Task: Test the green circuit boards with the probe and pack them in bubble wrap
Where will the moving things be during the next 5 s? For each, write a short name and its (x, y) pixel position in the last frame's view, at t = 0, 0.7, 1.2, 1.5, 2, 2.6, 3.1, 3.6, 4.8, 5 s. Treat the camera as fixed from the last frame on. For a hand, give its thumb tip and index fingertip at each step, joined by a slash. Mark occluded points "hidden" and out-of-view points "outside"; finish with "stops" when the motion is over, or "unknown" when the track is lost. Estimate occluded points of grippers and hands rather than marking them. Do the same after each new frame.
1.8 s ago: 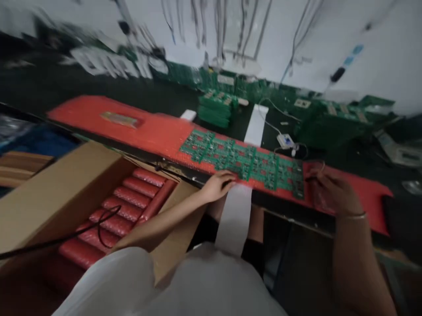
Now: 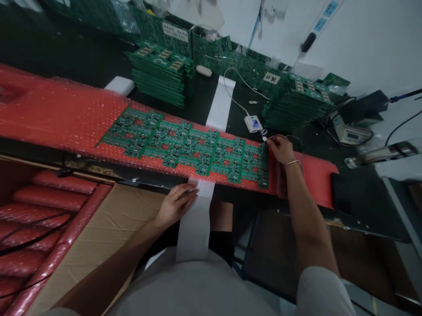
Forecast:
left hand: (194, 196)/(199, 192) (193, 196)/(199, 190) (195, 197)/(199, 192) (195, 196)/(198, 193) (196, 201)/(202, 192) (193, 196)/(195, 193) (192, 195)/(193, 197) (251, 153)/(252, 155) (259, 157)/(262, 156) (259, 161)/(260, 158)

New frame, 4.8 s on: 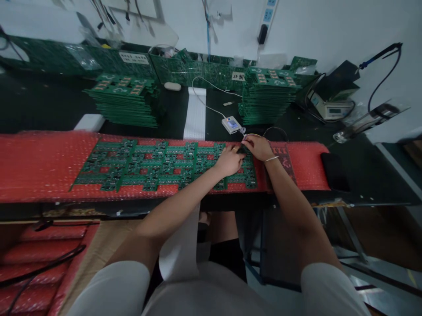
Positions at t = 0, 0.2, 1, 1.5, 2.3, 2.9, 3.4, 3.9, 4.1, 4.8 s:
test probe with thin wire: (245, 138) (245, 138) (245, 137) (253, 163) (251, 167) (250, 167) (251, 168) (252, 167) (252, 167) (257, 162)
left hand: (241, 158)/(246, 156) (243, 162)/(245, 158) (243, 165)/(245, 157) (242, 162)/(248, 154) (192, 217)/(192, 212) (185, 214)/(187, 215) (184, 220)/(191, 212) (182, 216)/(186, 215) (181, 217)/(184, 219) (247, 180)/(249, 181)
right hand: (242, 141)/(242, 144) (242, 142)/(242, 144) (242, 142)/(242, 143) (250, 166)/(251, 168) (247, 170)/(249, 171) (247, 171)/(248, 171) (248, 171)/(249, 170) (250, 170)/(251, 169) (250, 170)/(251, 170) (253, 165)/(254, 166)

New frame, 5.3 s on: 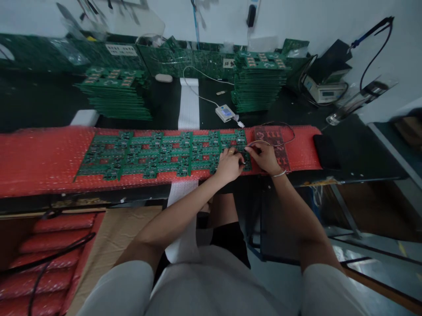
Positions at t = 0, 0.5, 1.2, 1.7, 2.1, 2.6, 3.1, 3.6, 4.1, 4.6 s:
test probe with thin wire: (249, 146) (249, 145) (250, 144) (232, 147) (232, 147) (232, 148) (231, 149) (231, 149) (248, 136) (249, 135)
left hand: (242, 165)/(242, 164) (242, 166)/(244, 167) (242, 172)/(245, 168) (227, 186)/(232, 175) (182, 196)/(185, 195) (184, 201)/(186, 199) (183, 199)/(186, 200) (182, 199)/(185, 200) (205, 156)/(208, 160) unknown
right hand: (245, 148)/(246, 150) (245, 148)/(246, 149) (246, 147)/(246, 148) (230, 151)/(229, 151) (231, 152)/(228, 153) (230, 153)/(228, 151) (230, 153)/(228, 152) (229, 153)/(227, 152) (246, 138)/(245, 137) (245, 136)/(245, 135)

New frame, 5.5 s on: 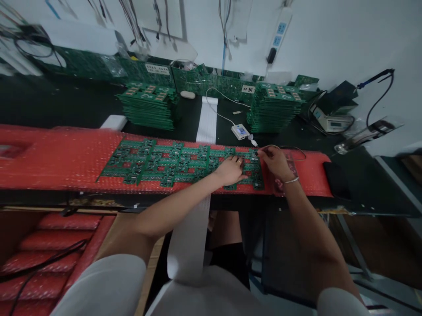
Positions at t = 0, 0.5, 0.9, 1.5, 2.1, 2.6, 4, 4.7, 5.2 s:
test probe with thin wire: (262, 150) (229, 143) (228, 145) (229, 144) (229, 143) (232, 141) (230, 168) stops
left hand: (248, 177)/(241, 166) (207, 204)/(208, 202) (197, 212)/(199, 208) (201, 212)/(203, 210) (201, 197)/(203, 200) (226, 155)/(227, 159) (208, 180)/(214, 176) (203, 211)/(206, 210) (202, 212)/(204, 214)
right hand: (256, 150)/(257, 153) (225, 143)/(228, 149) (224, 145)/(227, 149) (226, 145)/(229, 149) (226, 145)/(228, 148) (230, 141)/(232, 145) (225, 170)/(228, 171) stops

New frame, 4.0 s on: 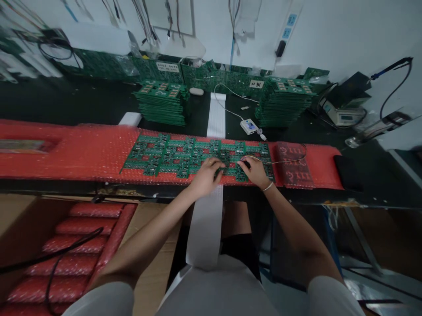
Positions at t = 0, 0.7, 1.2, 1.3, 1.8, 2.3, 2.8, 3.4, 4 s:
test probe with thin wire: (241, 160) (239, 161) (239, 162) (240, 162) (244, 158) (245, 157) (233, 156) (229, 156) (230, 154)
left hand: (221, 170)/(226, 167) (216, 200)/(219, 199) (217, 200)/(218, 203) (220, 191)/(222, 193) (237, 174)/(239, 176) (239, 180)/(241, 178) (232, 186)/(236, 178) (217, 203)/(218, 198) (220, 200)/(221, 200)
right hand: (237, 162)/(239, 163) (237, 163)/(238, 164) (237, 163)/(238, 164) (237, 163)/(239, 164) (242, 159)/(243, 162) (243, 158)/(244, 162) (231, 158)/(228, 159) (227, 161)/(224, 162) (228, 159)/(228, 160)

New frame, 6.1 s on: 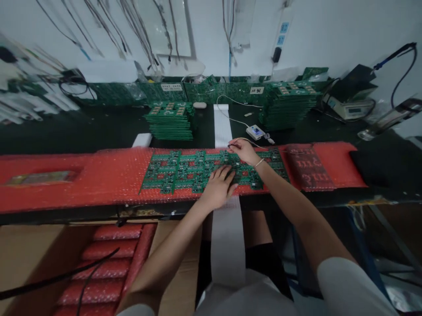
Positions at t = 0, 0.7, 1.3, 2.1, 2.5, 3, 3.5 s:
test probe with thin wire: (232, 143) (223, 147) stops
left hand: (237, 184)/(236, 172) (224, 225)/(228, 212) (223, 227)/(226, 211) (219, 217)/(222, 202) (218, 218)/(222, 209) (217, 213)/(218, 214) (218, 169)/(220, 171)
right hand: (228, 144)/(230, 144) (220, 150)/(222, 151) (221, 151)/(221, 152) (222, 150)/(222, 151) stops

